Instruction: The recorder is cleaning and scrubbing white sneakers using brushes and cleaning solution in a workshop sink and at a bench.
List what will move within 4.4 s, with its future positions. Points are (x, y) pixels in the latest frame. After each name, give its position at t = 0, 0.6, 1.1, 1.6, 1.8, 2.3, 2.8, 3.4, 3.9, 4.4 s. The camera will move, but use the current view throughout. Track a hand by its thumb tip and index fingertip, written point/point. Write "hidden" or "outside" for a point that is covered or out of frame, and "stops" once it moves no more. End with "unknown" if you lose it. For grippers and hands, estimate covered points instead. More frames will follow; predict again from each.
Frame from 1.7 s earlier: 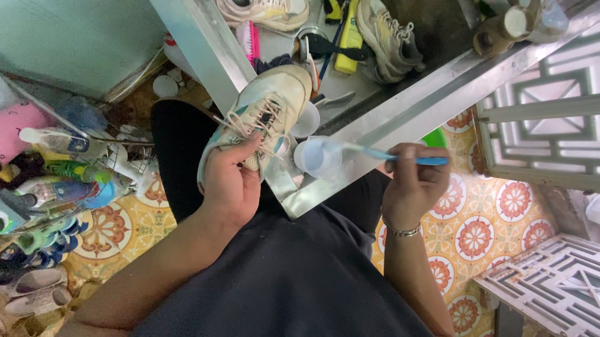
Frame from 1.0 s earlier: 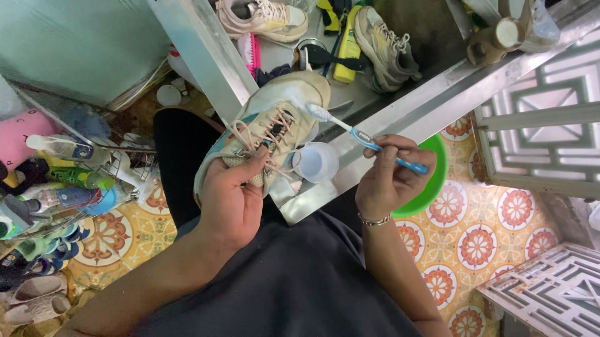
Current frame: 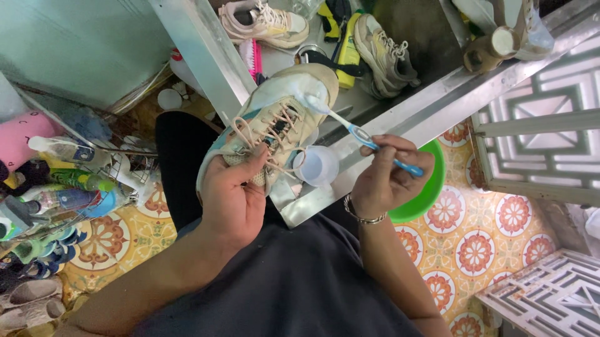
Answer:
cream sneaker with teal, yellow and orange panels: (272, 126) (283, 116) (257, 117) (265, 129) (266, 127) (278, 118) (273, 111) (276, 110) (272, 120) (237, 85)
blue and white toothbrush: (362, 137) (354, 129) (382, 171) (341, 185) (356, 171) (351, 144) (340, 147) (335, 150) (340, 153) (430, 140)
left hand: (258, 147)/(264, 129) (241, 147)/(255, 125) (230, 142)/(245, 125) (244, 148)/(254, 135) (242, 145)/(251, 131) (235, 138)/(259, 124) (224, 140)/(251, 120) (225, 141)/(246, 121) (226, 143)/(252, 124) (242, 101)/(264, 79)
right hand: (388, 144)/(403, 152) (379, 150)/(394, 157) (405, 177)/(421, 185) (329, 179)/(339, 179) (352, 167)/(364, 167) (381, 157)/(391, 161) (364, 163)/(377, 170) (363, 167)/(377, 176) (364, 168)/(380, 180) (432, 181)/(443, 185)

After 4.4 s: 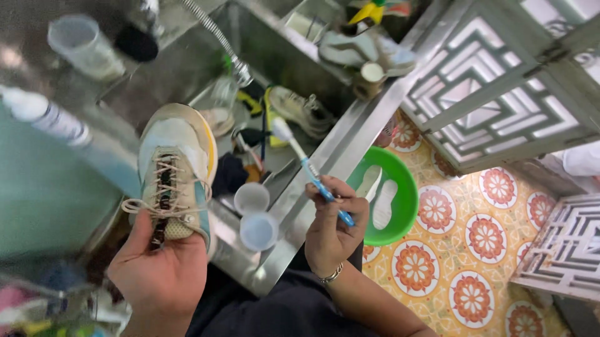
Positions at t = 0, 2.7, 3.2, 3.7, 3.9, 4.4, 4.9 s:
cream sneaker with teal, yellow and orange panels: (175, 176) (456, 24) stops
blue and white toothbrush: (312, 172) outside outside outside outside (402, 109) (343, 194)
cream sneaker with teal, yellow and orange panels: hidden (380, 16) (379, 6) outside outside (276, 159) (204, 164)
right hand: (330, 204)/(339, 203) (387, 46)/(407, 14) (398, 18)/outside outside outside (295, 193)/(325, 155) (351, 216)/(347, 205)

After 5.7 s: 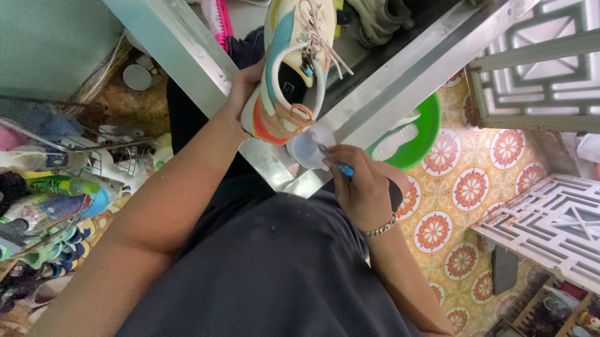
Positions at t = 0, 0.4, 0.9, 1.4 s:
blue and white toothbrush: (337, 164) (344, 163) (387, 144) (412, 43)
cream sneaker with teal, yellow and orange panels: (292, 66) (297, 65) (291, 50) (274, 41)
left hand: (270, 56)/(298, 64) (273, 54)/(298, 62) (268, 45)/(306, 55) (248, 60)/(301, 69)
right hand: (330, 163)/(333, 157) (330, 159)/(338, 156) (420, 148)/(414, 147) (442, 54)/(442, 61)

